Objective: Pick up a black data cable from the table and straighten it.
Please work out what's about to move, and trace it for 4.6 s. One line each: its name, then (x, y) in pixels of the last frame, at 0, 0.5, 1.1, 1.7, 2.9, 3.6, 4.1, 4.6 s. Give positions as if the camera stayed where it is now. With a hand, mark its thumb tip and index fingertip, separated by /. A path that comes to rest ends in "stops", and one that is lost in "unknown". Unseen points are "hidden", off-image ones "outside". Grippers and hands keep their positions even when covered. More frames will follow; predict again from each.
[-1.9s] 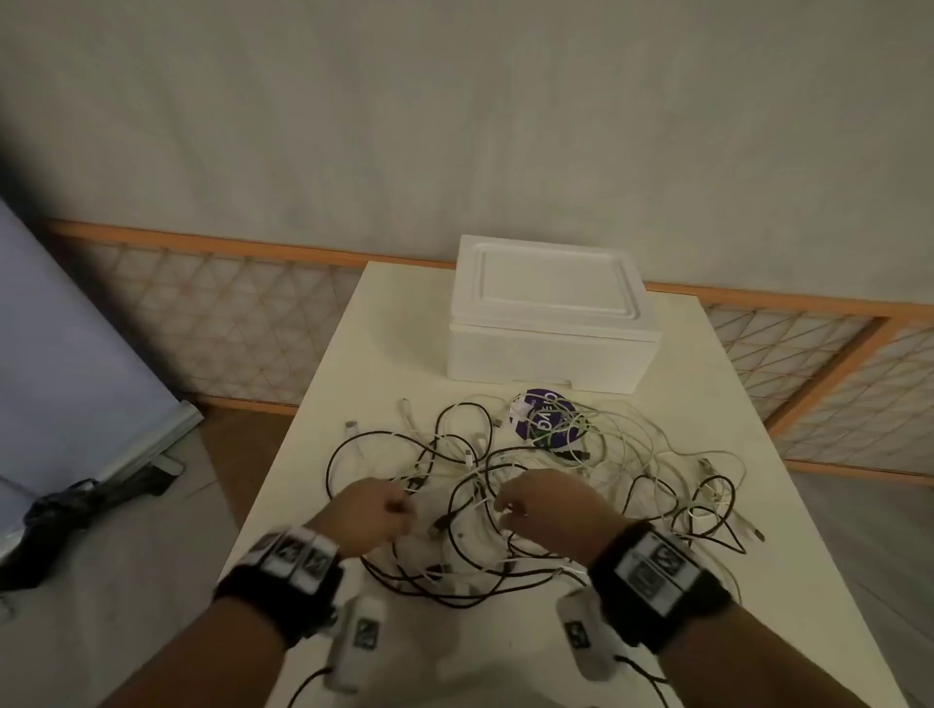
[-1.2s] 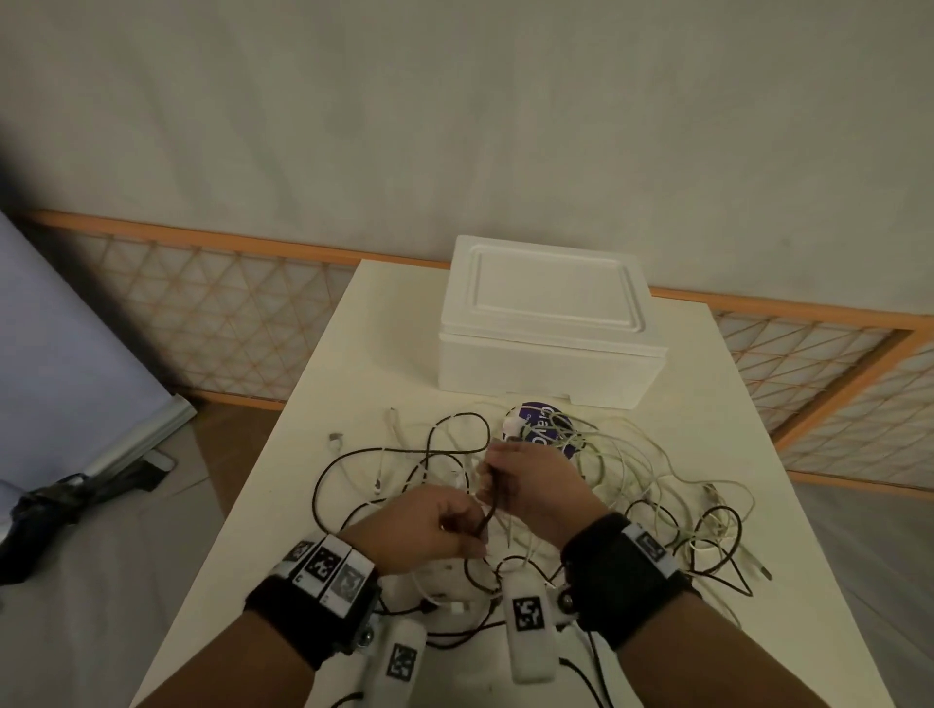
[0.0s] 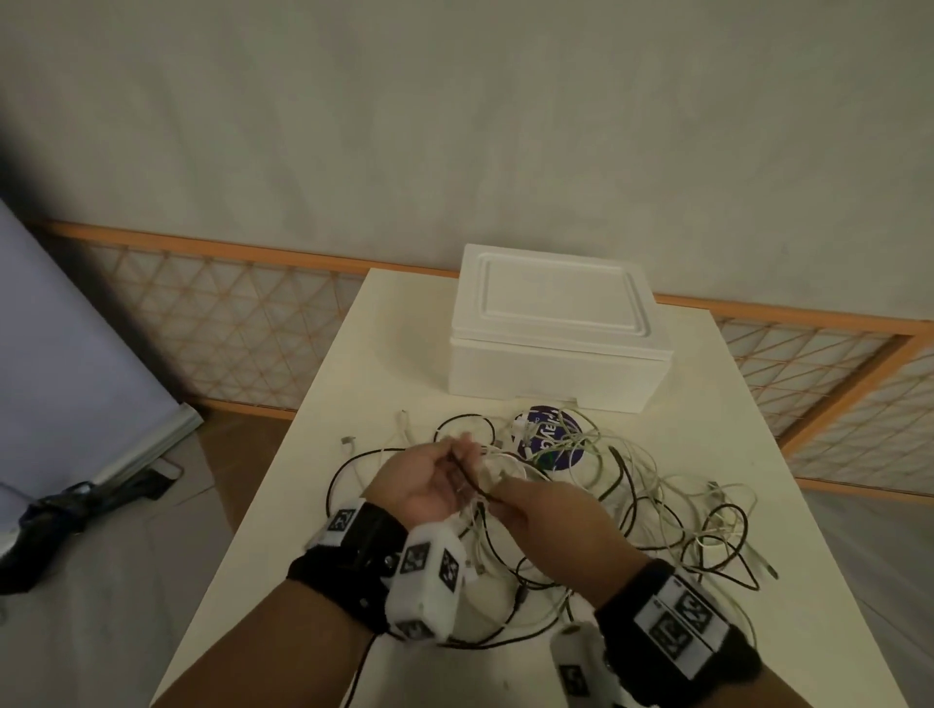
black data cable: (479, 492) (508, 529) (506, 502) (542, 499) (507, 433) (461, 470) (500, 461) (485, 443)
left hand: (455, 440)/(472, 443) (469, 457)/(475, 456) (470, 468)/(478, 476) (529, 514)/(544, 521) (465, 390)/(479, 401) (337, 383)/(347, 393) (498, 439)/(487, 475) (353, 406)/(356, 416)
right hand: (491, 496)/(484, 482) (608, 509)/(577, 483) (545, 512)/(534, 518) (552, 464)/(558, 492) (521, 460)/(524, 483) (567, 488)/(565, 492) (504, 458)/(511, 460) (608, 447)/(607, 457)

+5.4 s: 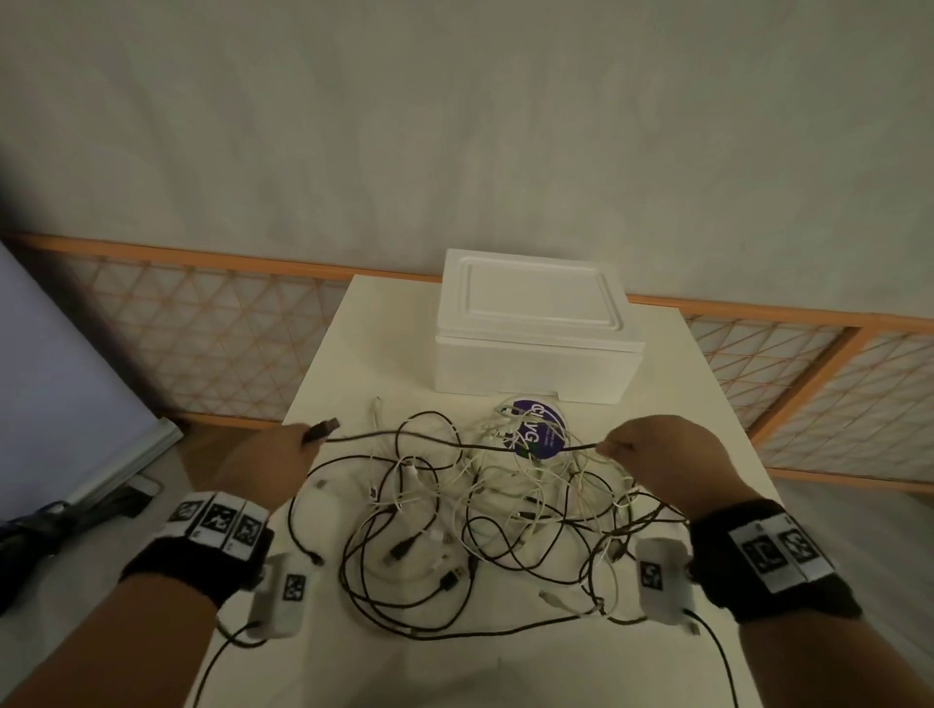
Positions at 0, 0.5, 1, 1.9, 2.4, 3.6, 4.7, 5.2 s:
black data cable: (460, 445) (497, 418) (477, 436) (418, 464) (424, 518) (432, 469) (478, 539) (414, 688)
left hand: (319, 433)/(306, 459) (442, 418)/(412, 441) (325, 428)/(301, 458) (201, 437)/(210, 459) (344, 454)/(366, 470) (416, 446)/(430, 446) (189, 517)/(192, 512) (379, 544)/(387, 549)
right hand: (598, 438)/(608, 450) (570, 415)/(564, 417) (639, 420)/(662, 460) (577, 432)/(591, 458) (617, 445)/(613, 443) (436, 468)/(442, 497) (691, 505)/(727, 543) (463, 563)/(452, 558)

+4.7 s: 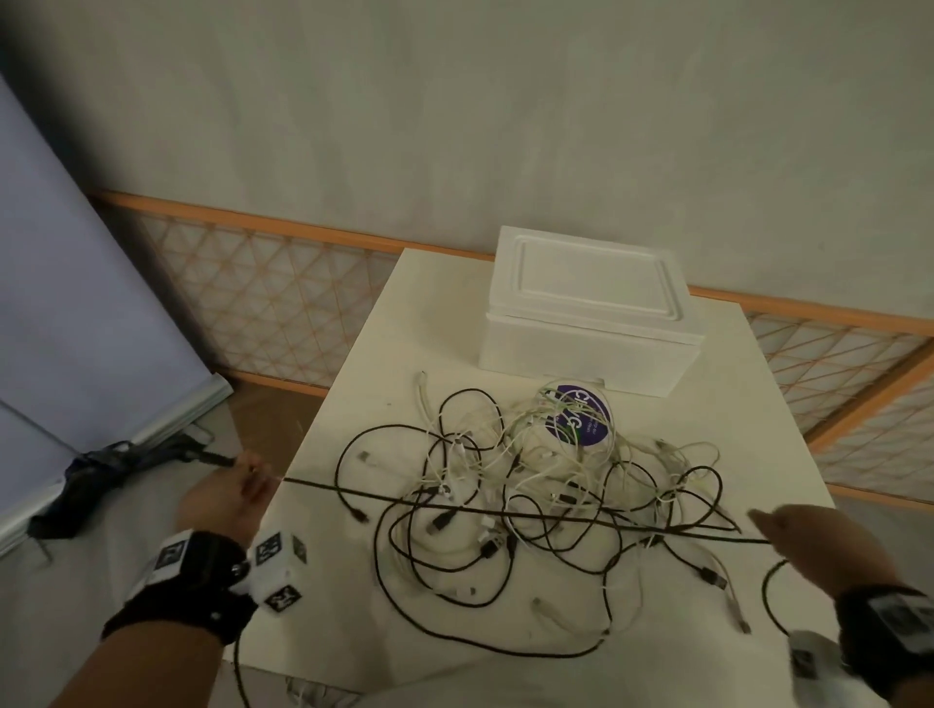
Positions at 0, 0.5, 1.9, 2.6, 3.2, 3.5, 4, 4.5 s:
black data cable: (518, 515) (448, 647) (491, 576) (477, 569) (429, 603) (462, 617) (427, 559) (522, 575)
black data cable: (409, 526) (409, 526) (533, 507) (489, 479) (430, 457) (445, 403) (411, 353) (499, 237)
left hand: (249, 464)/(252, 459) (422, 509)/(429, 515) (478, 450)/(494, 443) (459, 433)/(481, 428) (322, 422)/(326, 424) (442, 416)/(446, 425) (328, 366)/(306, 377) (509, 447)/(500, 454)
right hand: (742, 507)/(778, 550) (502, 536)/(490, 530) (483, 452)/(487, 467) (457, 426)/(473, 447) (505, 433)/(510, 441) (458, 433)/(465, 430) (539, 425)/(535, 443) (546, 283)/(533, 300)

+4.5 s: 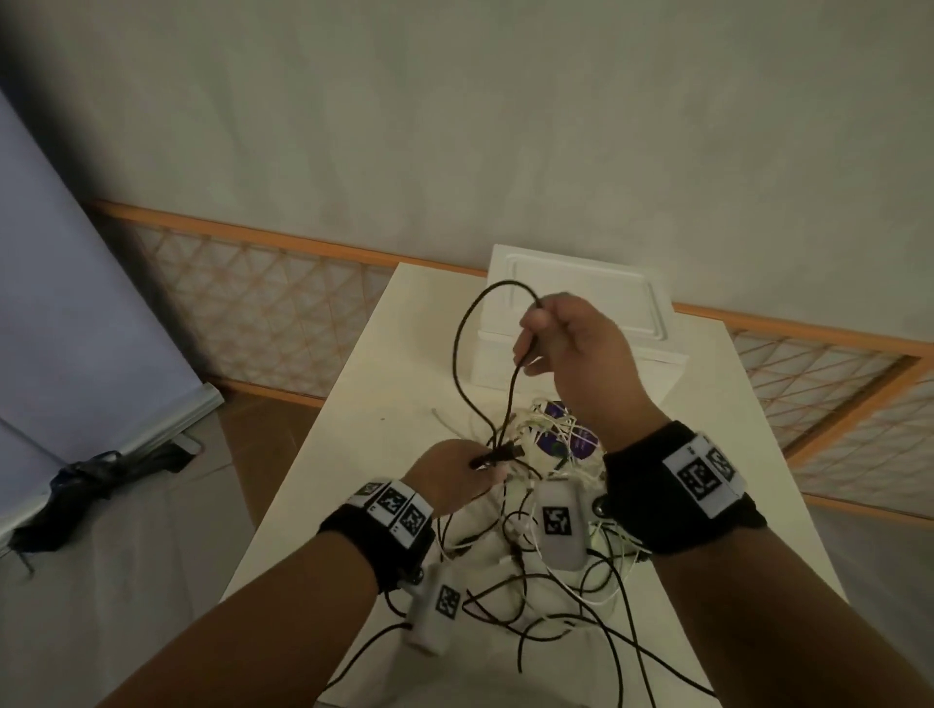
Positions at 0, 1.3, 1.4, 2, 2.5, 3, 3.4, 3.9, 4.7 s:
black data cable: (511, 591) (467, 460) (455, 448) (482, 598) (436, 634) (459, 612) (472, 574) (455, 565) (468, 492)
black data cable: (489, 299) (467, 463) (455, 453) (489, 558) (427, 657) (447, 638) (478, 601) (455, 527) (468, 496)
black data cable: (474, 575) (474, 575) (474, 575) (474, 575) (474, 575) (490, 467) (509, 510) (468, 442) (502, 505)
left hand: (499, 465)/(490, 472) (446, 396)/(453, 405) (379, 391)/(390, 396) (335, 462)/(356, 463) (392, 485)/(409, 485) (416, 473)/(426, 464) (467, 423)/(488, 418) (302, 359)/(322, 370) (461, 374)/(457, 430)
right hand: (534, 314)/(522, 331) (447, 479)/(457, 479) (493, 483)/(498, 498) (647, 534)/(685, 568) (487, 543)/(472, 540) (479, 448)/(478, 421) (472, 423)/(491, 412) (530, 462)/(545, 470) (453, 513)/(458, 469)

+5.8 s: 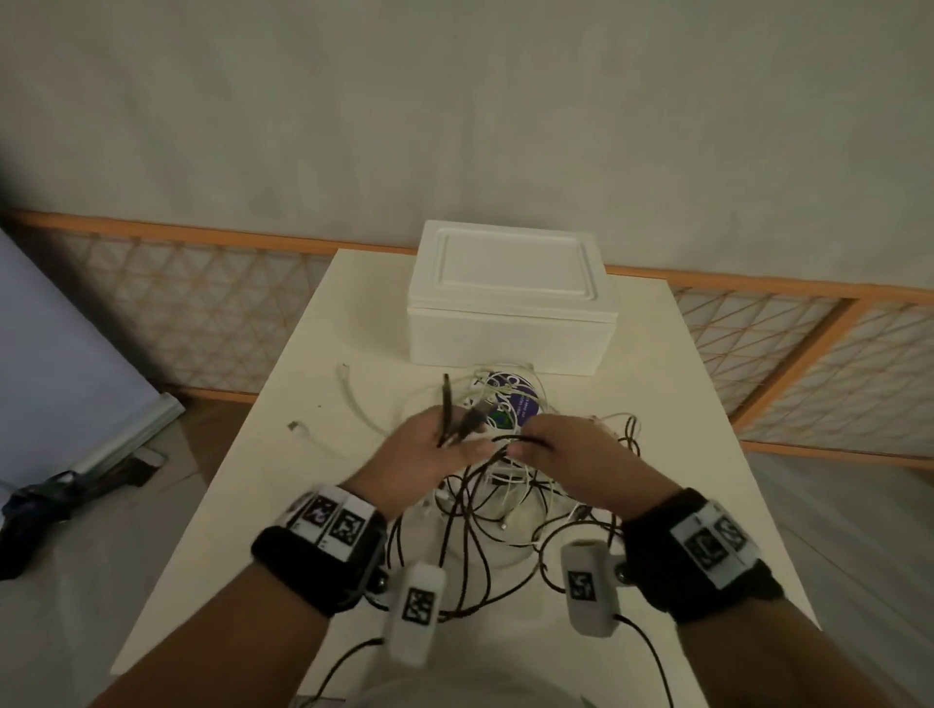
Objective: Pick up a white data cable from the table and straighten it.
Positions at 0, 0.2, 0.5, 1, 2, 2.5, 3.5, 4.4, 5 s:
black data cable: (470, 518) (485, 539) (432, 346) (516, 320) (448, 483) (443, 467) (455, 419) (479, 582) (423, 569)
black data cable: (474, 526) (492, 546) (432, 352) (516, 307) (448, 483) (443, 467) (455, 424) (480, 597) (424, 574)
black data cable: (482, 533) (508, 560) (429, 410) (401, 408) (452, 482) (443, 468) (456, 409) (474, 611) (421, 612)
left hand: (505, 449)/(494, 431) (519, 481)/(514, 493) (345, 296)/(330, 320) (310, 324)/(302, 346) (385, 359)/(397, 426) (263, 413)/(282, 451) (223, 388)/(231, 425) (334, 491)/(342, 513) (332, 502)/(329, 528)
right hand: (506, 444)/(519, 452) (512, 454)/(510, 448) (571, 488)/(576, 503) (731, 308)/(707, 350) (446, 499)/(436, 492) (564, 443)/(605, 462) (641, 402)/(644, 406) (588, 530)/(572, 533) (436, 483)/(436, 474)

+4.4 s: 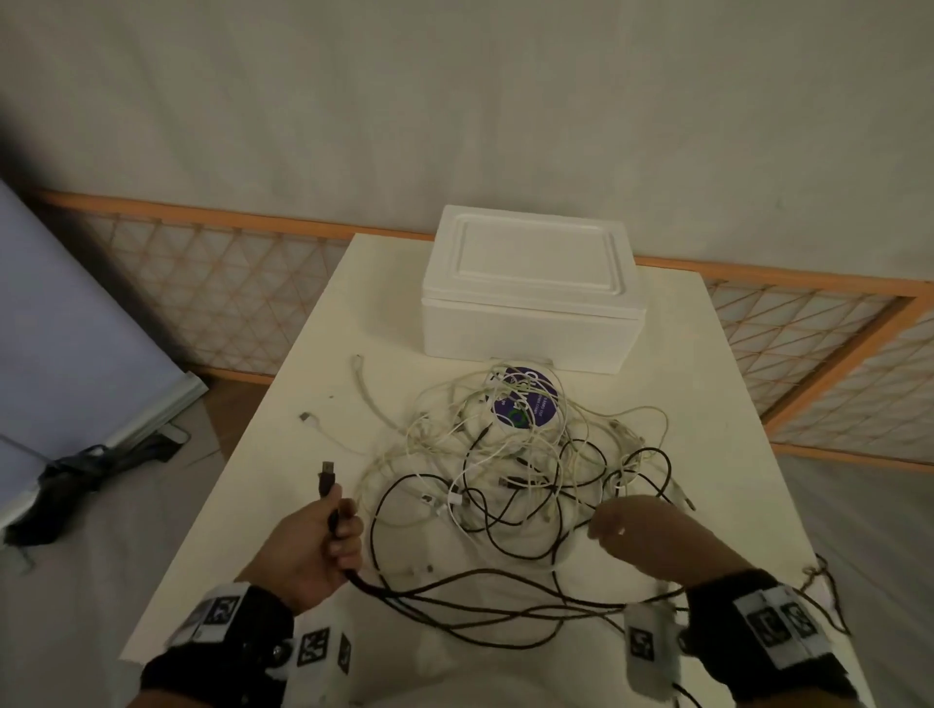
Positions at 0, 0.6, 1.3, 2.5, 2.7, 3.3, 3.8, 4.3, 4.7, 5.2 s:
black data cable: (489, 591) (430, 577) (414, 608) (348, 490) (363, 511) (387, 473) (416, 528) (415, 483) (415, 502) (433, 493)
black data cable: (489, 607) (431, 582) (414, 611) (347, 496) (363, 539) (387, 479) (416, 535) (415, 491) (414, 510) (432, 499)
black data cable: (482, 625) (428, 626) (411, 653) (338, 530) (355, 536) (379, 490) (411, 542) (410, 500) (409, 517) (429, 504)
white data cable: (394, 458) (394, 458) (394, 458) (344, 455) (346, 463) (404, 368) (494, 354) (523, 272) (332, 410) (302, 391)
left hand: (342, 489)/(350, 512) (339, 501)/(335, 529) (350, 508)/(332, 541) (185, 345)/(179, 401) (276, 369)/(262, 393) (314, 295)/(319, 316) (452, 422)/(453, 380) (432, 367)/(418, 349) (447, 400)/(442, 369) (447, 368)/(444, 364)
right hand: (607, 545)/(589, 545) (448, 482)/(449, 472) (429, 535)/(422, 525) (445, 451)/(445, 460) (447, 422)/(452, 433) (478, 437)/(487, 447) (444, 338)/(432, 342) (436, 414)/(434, 414) (439, 338)/(427, 346) (423, 340)/(410, 350)

